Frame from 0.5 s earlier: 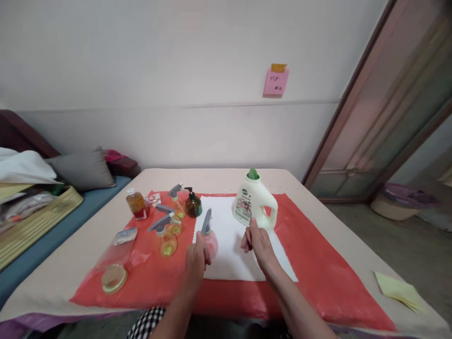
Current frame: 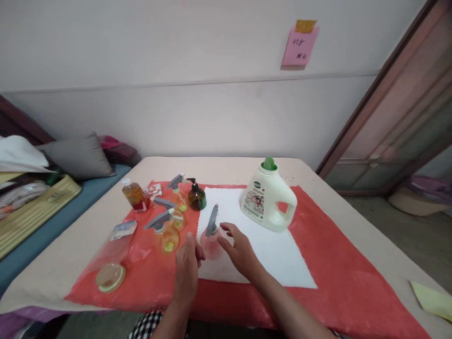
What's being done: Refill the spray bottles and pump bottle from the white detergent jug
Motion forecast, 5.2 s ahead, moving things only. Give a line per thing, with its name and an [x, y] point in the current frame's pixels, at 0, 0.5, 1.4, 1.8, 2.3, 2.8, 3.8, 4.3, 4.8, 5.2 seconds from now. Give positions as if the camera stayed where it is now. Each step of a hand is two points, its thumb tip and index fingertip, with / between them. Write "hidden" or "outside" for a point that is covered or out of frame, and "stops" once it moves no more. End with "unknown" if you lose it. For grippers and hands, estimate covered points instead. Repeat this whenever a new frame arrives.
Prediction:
pink translucent spray bottle: [210, 245] [223, 246] [231, 240] [240, 246] [243, 269] [243, 269] [199, 230] [199, 231] [203, 226] [212, 221]
grey trigger spray head: [213, 221] [227, 228] [252, 221] [251, 219] [249, 218] [274, 206] [261, 246] stops
white detergent jug: [268, 198] [268, 198] [268, 198] [268, 198] [268, 198] [268, 198] [268, 198] [268, 196] [286, 196] [288, 206]
left hand: [191, 235]/[199, 257] [227, 244]/[220, 229] [239, 253]/[222, 225] [247, 266]/[233, 231] [237, 271]/[250, 251] [242, 280]/[245, 252] [204, 235]/[187, 218] [206, 236]/[189, 220] [210, 227]/[198, 214] [219, 223]/[202, 208]
right hand: [221, 235]/[220, 228] [221, 244]/[223, 228] [240, 227]/[242, 221] [244, 228]/[240, 221] [253, 225]/[242, 224] [276, 212]/[264, 207] [266, 231]/[267, 226] [265, 200]/[270, 193] [276, 201]/[297, 184] [275, 211]/[289, 183]

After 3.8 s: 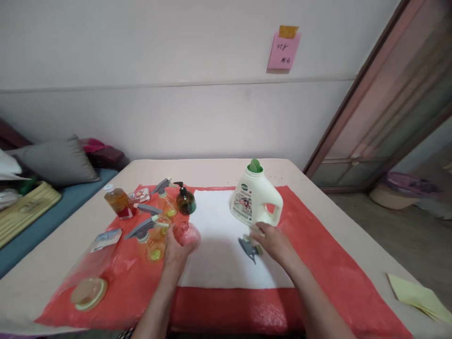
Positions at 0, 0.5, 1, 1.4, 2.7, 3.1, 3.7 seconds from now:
pink translucent spray bottle: [187, 235] [187, 236] [191, 231] [200, 225] stops
white detergent jug: [255, 197] [258, 197] [274, 197] [277, 207] [263, 208] [258, 209] [254, 210]
left hand: [193, 240]/[174, 224] [194, 242]/[177, 225] [197, 232]/[185, 219] [207, 228]/[190, 213] [221, 211]/[224, 209] [215, 210]/[221, 211] [214, 211]/[223, 212]
right hand: [254, 234]/[255, 228] [252, 202]/[258, 195] [261, 204]/[283, 185] [261, 214]/[274, 186] [249, 221]/[250, 196] unknown

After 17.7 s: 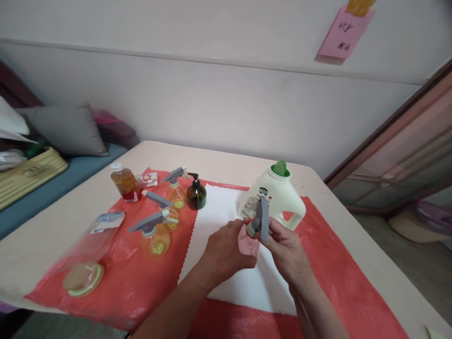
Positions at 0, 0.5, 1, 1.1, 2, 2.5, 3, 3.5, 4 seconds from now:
pink translucent spray bottle: [248, 244] [246, 240] [246, 240] [246, 240] [247, 242] [263, 247] [262, 242] [284, 247] [279, 241]
grey trigger spray head: [260, 219] [257, 215] [258, 217] [258, 217] [267, 215] [321, 215] [319, 209] [366, 213] [357, 209]
left hand: [253, 256]/[250, 225] [254, 253]/[245, 235] [252, 252]/[245, 234] [250, 250]/[244, 232] [255, 256]/[250, 231] [252, 225]/[254, 224] [254, 223]/[261, 224] [258, 229]/[265, 234] [284, 261]/[250, 220]
right hand: [257, 231]/[250, 219] [249, 227]/[252, 218] [246, 228]/[244, 214] [248, 228]/[243, 217] [249, 225]/[244, 221] [285, 219]/[276, 217] [298, 216]/[288, 205] [324, 215]/[309, 213] [331, 213]/[307, 207]

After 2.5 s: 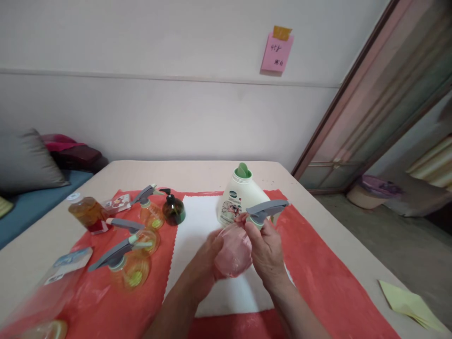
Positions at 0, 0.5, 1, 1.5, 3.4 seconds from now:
pink translucent spray bottle: [234, 250] [233, 246] [251, 246] [244, 241] hidden
grey trigger spray head: [266, 211] [267, 206] [294, 204] [286, 200] [253, 191]
left hand: [222, 231]/[228, 228] [223, 229]/[233, 227] [227, 234]/[239, 236] [253, 259]/[221, 227] unknown
right hand: [246, 220]/[241, 219] [256, 214]/[249, 205] [275, 209]/[265, 209] [278, 207]/[263, 204] [116, 273]/[122, 256]

